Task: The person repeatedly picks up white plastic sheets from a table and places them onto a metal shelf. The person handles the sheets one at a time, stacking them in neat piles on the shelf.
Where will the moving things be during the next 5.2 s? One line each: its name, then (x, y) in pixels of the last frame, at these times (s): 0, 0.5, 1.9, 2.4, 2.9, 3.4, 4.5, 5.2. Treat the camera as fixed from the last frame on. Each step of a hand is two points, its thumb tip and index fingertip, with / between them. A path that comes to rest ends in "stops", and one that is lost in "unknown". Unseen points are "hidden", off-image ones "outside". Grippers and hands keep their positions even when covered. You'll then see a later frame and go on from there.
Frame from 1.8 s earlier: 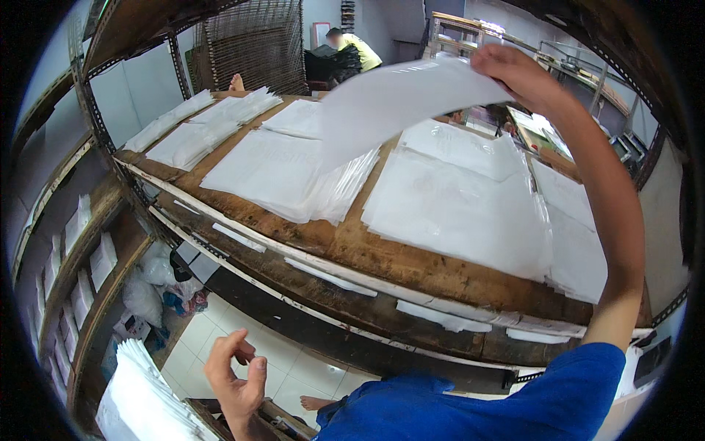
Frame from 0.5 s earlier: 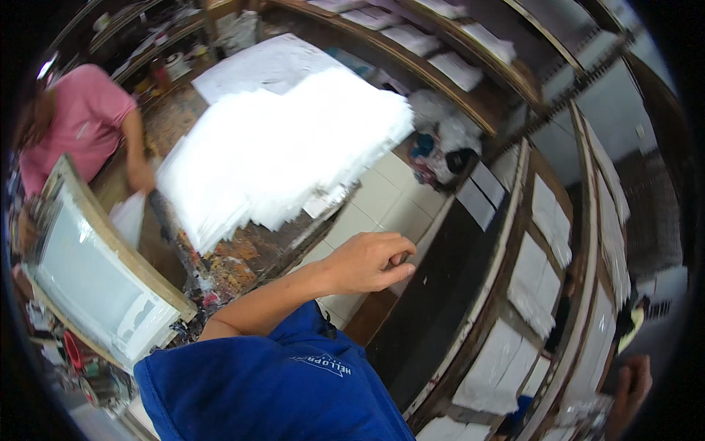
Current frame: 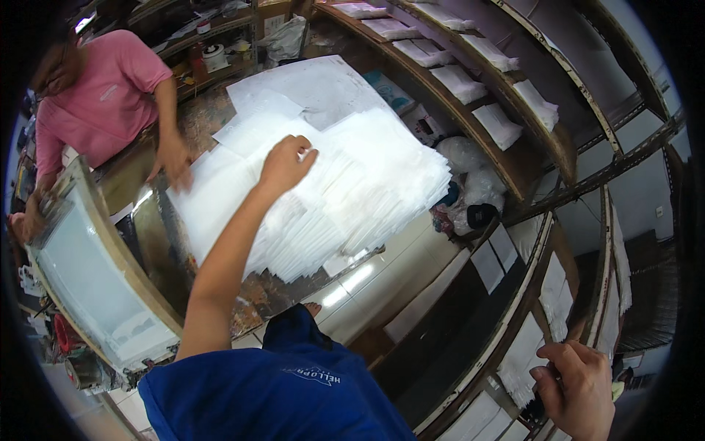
white plastic sheet: (256, 132) (251, 135) hidden outside stops
white plastic sheet: hidden hidden hidden hidden hidden hidden (252, 141) (517, 413)
left hand: (314, 155)/(308, 150) (294, 116)/(287, 109) (481, 409)/(496, 404) (453, 407)/(463, 403) (450, 383)/(459, 377) (429, 333)/(441, 322) (282, 127)/(279, 125) (491, 410)/(497, 387)
right hand: (542, 376)/(544, 353) (541, 324)/(546, 319) unknown

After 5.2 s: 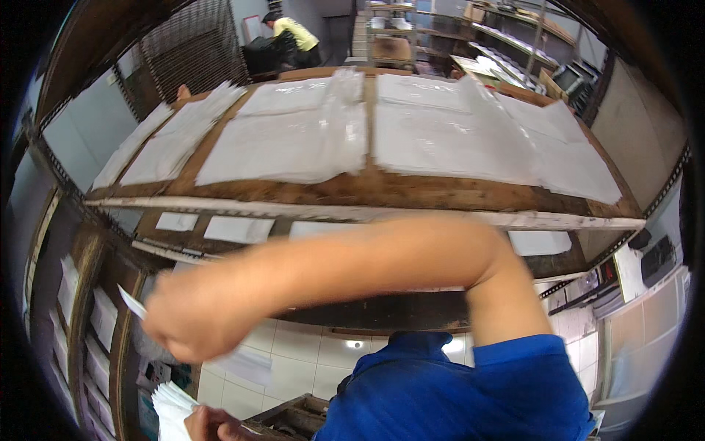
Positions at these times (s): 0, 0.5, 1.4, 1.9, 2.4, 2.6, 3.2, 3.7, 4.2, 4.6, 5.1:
white plastic sheet: (215, 347) (499, 68) (521, 122) hidden hidden hidden hidden hidden (540, 115) stops
white plastic sheet: hidden hidden hidden hidden hidden hidden outside outside (176, 368) (370, 277) (565, 157)
left hand: (218, 428)/(208, 406) (316, 346)/(318, 345) (365, 335)/(363, 335) (325, 387)/(316, 387) outside outside outside outside (211, 402)/(199, 385) (383, 366)/(398, 352) (383, 307)/(379, 294)
right hand: (183, 341)/(188, 340) (560, 52)/(557, 48) (563, 104)/(564, 99) (371, 127)/(312, 113) (209, 430)/(205, 426) (261, 374)/(267, 371) (361, 313)/(366, 311) (350, 332)/(356, 329) (203, 379)/(194, 368) (403, 263)/(384, 246) (614, 155)/(612, 149)

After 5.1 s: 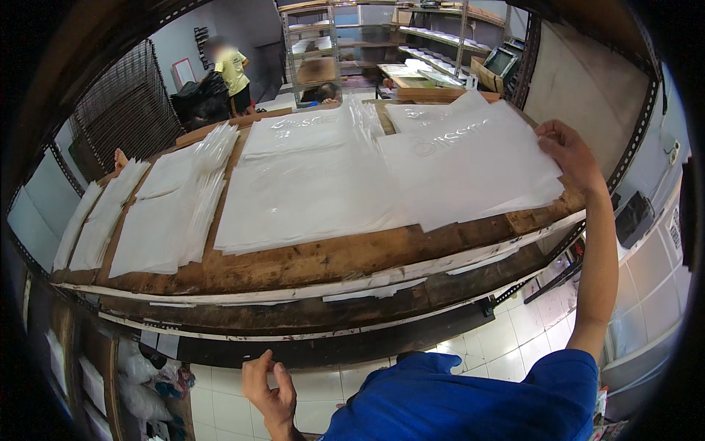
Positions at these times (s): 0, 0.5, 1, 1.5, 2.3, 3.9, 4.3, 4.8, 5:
white plastic sheet: (468, 165) (481, 177) (463, 185) stops
white plastic sheet: hidden hidden hidden hidden hidden (382, 239) (457, 186) stops
left hand: (278, 366)/(270, 355) (294, 371)/(289, 363) (270, 399)/(260, 393) outside unknown
right hand: (543, 142)/(540, 134) (544, 160)/(545, 155) (548, 176)/(545, 161) (287, 399)/(291, 398) (318, 351)/(322, 349) (426, 196)/(423, 193) (487, 177)/(488, 175) (491, 178)/(491, 177) (475, 166)/(475, 165)

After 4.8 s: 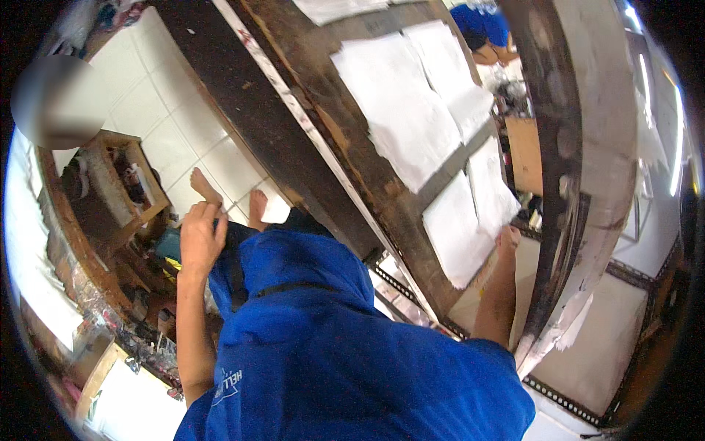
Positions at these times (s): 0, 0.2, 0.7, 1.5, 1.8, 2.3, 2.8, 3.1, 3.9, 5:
white plastic sheet: hidden hidden hidden hidden hidden hidden (93, 49) (220, 74) (445, 242) hidden
left hand: (223, 218)/(217, 208) (217, 215)/(209, 205) (111, 177)/(107, 169) unknown
right hand: (505, 226)/(505, 226) (517, 206)/(518, 206) (397, 40)/(392, 37) (151, 93)/(154, 94) (167, 94)/(171, 96) (129, 102)/(138, 102) (101, 53)/(113, 53) (238, 108)/(246, 97) (474, 263)/(474, 260) (327, 96)/(324, 93)

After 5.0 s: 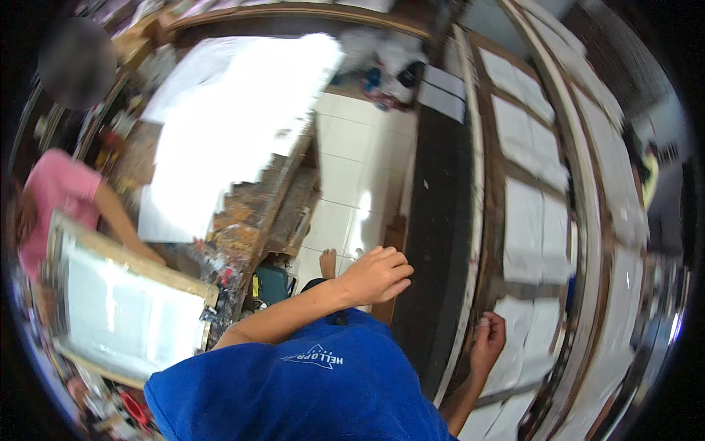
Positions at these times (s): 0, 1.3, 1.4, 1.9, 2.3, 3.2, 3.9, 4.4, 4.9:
white plastic sheet: hidden (178, 151) (173, 145) (320, 76) (440, 197) (535, 344) (536, 343) (542, 327) hidden
left hand: (407, 284)/(409, 273) (198, 118)/(197, 116) (196, 111)/(196, 109) (319, 117)/(338, 103) (418, 232)/(439, 222) (393, 290)/(400, 281) (381, 290)/(387, 281) (379, 271)/(379, 260) (330, 183)/(328, 174)
right hand: (485, 321)/(484, 317) (396, 229)/(396, 235) (393, 230)/(395, 236) (371, 132)/(367, 137) (448, 221)/(449, 223) (528, 382)/(525, 386) (532, 381)/(528, 383) (557, 328)/(560, 322) (447, 195)/(445, 188)

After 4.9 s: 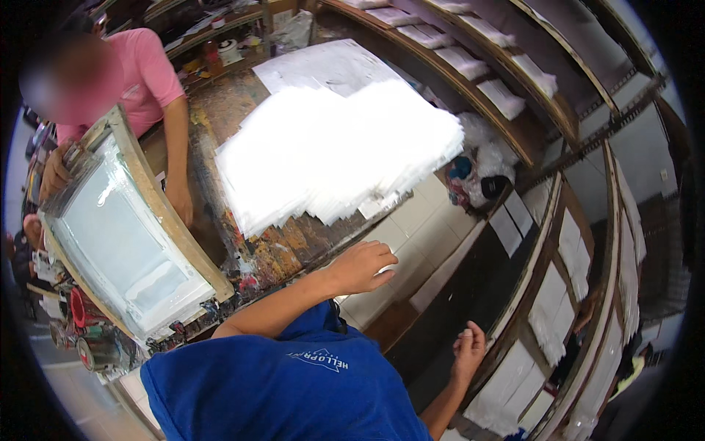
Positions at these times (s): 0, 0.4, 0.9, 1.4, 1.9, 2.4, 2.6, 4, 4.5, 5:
white plastic sheet: hidden (237, 140) (289, 106) (290, 87) (484, 226) (505, 360) (473, 406) outside hidden hidden
left hand: (391, 275)/(393, 265) (376, 197)/(374, 186) (340, 100)/(332, 91) (315, 87)/(312, 82) (441, 238)/(450, 240) (452, 348)/(474, 353) (453, 342)/(470, 341) (439, 289)/(449, 281) (420, 248)/(423, 236) (408, 199)/(404, 189)
right hand: (468, 331)/(470, 324) (422, 295)/(421, 292) (425, 297)/(423, 295) (417, 292)/(417, 292) (460, 254)/(454, 253) (485, 382)/(485, 378) outside (461, 377)/(465, 373) (403, 309)/(400, 313) (434, 285)/(432, 286)

